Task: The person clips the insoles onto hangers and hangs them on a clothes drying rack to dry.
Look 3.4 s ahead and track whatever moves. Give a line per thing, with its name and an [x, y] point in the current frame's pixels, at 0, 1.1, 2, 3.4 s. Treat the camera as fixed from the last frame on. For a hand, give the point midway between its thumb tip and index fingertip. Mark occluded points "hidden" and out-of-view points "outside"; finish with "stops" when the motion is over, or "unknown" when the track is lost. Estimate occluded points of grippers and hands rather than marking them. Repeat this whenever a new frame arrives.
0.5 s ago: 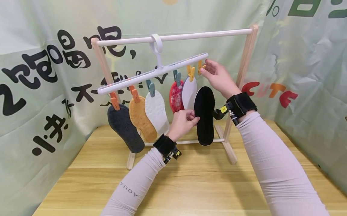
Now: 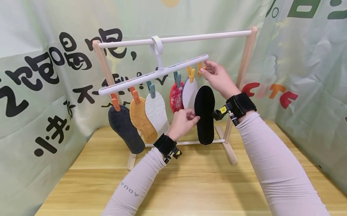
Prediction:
right hand: [205, 64] [208, 72] [208, 74] [207, 76]

